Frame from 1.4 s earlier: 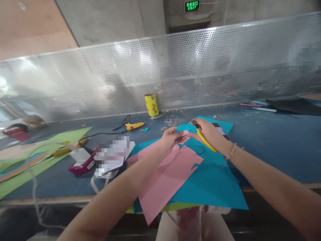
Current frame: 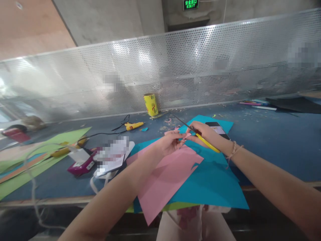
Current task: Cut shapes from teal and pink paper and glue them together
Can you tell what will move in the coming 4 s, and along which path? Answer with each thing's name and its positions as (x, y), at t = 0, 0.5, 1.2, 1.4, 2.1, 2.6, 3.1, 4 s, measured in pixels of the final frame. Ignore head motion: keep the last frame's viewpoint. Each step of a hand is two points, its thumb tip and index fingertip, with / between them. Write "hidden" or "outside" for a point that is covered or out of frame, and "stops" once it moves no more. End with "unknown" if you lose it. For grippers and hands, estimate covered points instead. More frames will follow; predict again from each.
small curved teal paper piece: (184, 131) (184, 131) (183, 129) (176, 122) stops
small rounded pink paper piece: (188, 133) (187, 136) (186, 133) (178, 125) stops
left hand: (186, 136)/(187, 134) (188, 138)/(187, 135) (186, 136)/(186, 133) (179, 129)/(177, 127) (179, 125)/(177, 125) (180, 126)/(178, 125) (181, 127)/(177, 126) (181, 128)/(175, 129)
right hand: (186, 139)/(188, 134) (187, 137)/(190, 134) (189, 135)/(189, 131) (188, 132)/(192, 128) (185, 136)/(192, 136) (186, 135)/(190, 137) (185, 134)/(192, 137) (186, 135)/(193, 138)

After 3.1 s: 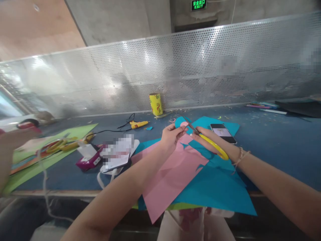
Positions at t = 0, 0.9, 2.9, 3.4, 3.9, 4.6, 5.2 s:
yellow and red scissors: (203, 135) (204, 136) (204, 139) (203, 136) (206, 131) (207, 131) (202, 138)
small curved teal paper piece: (181, 120) (181, 121) hidden (159, 121) (187, 127) (180, 122) (178, 116)
small rounded pink paper piece: (184, 125) (184, 125) hidden (159, 126) (192, 129) hidden hidden
right hand: (190, 135)/(197, 138) (191, 136)/(198, 139) (193, 142)/(195, 142) (192, 137)/(195, 137) (193, 129)/(198, 132) (196, 130)/(201, 129) (190, 139)/(194, 139)

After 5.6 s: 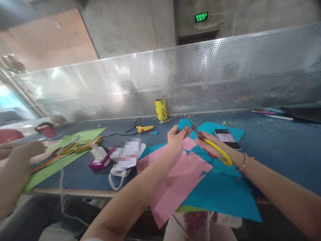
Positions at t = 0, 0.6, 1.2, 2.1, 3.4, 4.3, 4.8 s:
small curved teal paper piece: (184, 123) (187, 125) (187, 125) (188, 123) (189, 122) (191, 122) (192, 124)
left hand: (189, 127)/(186, 128) (193, 129)/(189, 131) (193, 129)/(190, 130) (188, 125)/(186, 131) (188, 127)/(189, 130) (191, 128)/(191, 131) (192, 131)/(192, 134)

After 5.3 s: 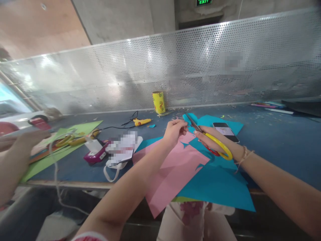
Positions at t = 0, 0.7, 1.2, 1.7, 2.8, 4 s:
yellow and red scissors: (207, 136) (207, 136) (207, 135) (207, 136) (207, 136) (213, 128)
small curved teal paper piece: (190, 118) (190, 118) (190, 118) (190, 119) (191, 121) (189, 134)
left hand: (188, 123)/(187, 127) (185, 123)/(185, 126) (185, 122)/(185, 125) (185, 122)/(185, 126) (188, 125)/(187, 129) (182, 131)/(185, 128)
right hand: (194, 132)/(202, 138) (193, 134)/(201, 139) (193, 133)/(203, 139) (194, 133)/(202, 140) (193, 136)/(203, 140) (204, 130)/(207, 125)

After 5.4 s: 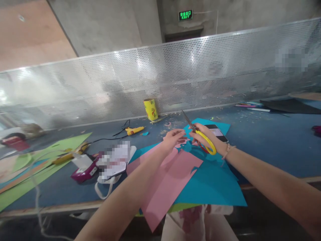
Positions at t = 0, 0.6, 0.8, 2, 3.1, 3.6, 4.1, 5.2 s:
small curved teal paper piece: (188, 134) (189, 141) (188, 140) (185, 132) stops
left hand: (185, 133)/(186, 132) (186, 147)/(192, 142) unknown
right hand: (189, 134)/(191, 131) (188, 140)/(188, 132) (188, 138)/(189, 130) (192, 132)/(193, 125) (193, 131)/(194, 125) (192, 131)/(194, 125) (192, 129)/(194, 124) (189, 137)/(190, 130)

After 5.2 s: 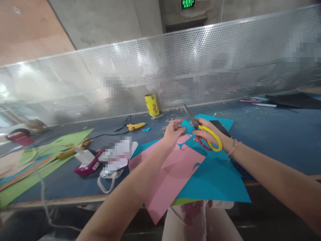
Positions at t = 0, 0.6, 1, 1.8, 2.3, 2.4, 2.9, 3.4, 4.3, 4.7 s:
yellow and red scissors: (202, 130) (222, 121) (221, 121) (206, 129) (201, 134) stops
small curved teal paper piece: (186, 125) (182, 123) (180, 122) (172, 112) (178, 112) stops
left hand: (187, 129)/(184, 123) (184, 127)/(182, 126) (184, 125)/(180, 124) (176, 118)/(173, 119) (180, 120)/(178, 120) (181, 120)/(178, 120) (182, 122)/(179, 122) (183, 122)/(179, 123) (181, 123)/(178, 124) (179, 124)/(177, 123)
right hand: (191, 133)/(193, 126) (215, 111)/(213, 116) (213, 113)/(214, 115) (195, 131)/(196, 128) (190, 136)/(190, 133) (190, 135)/(192, 134) stops

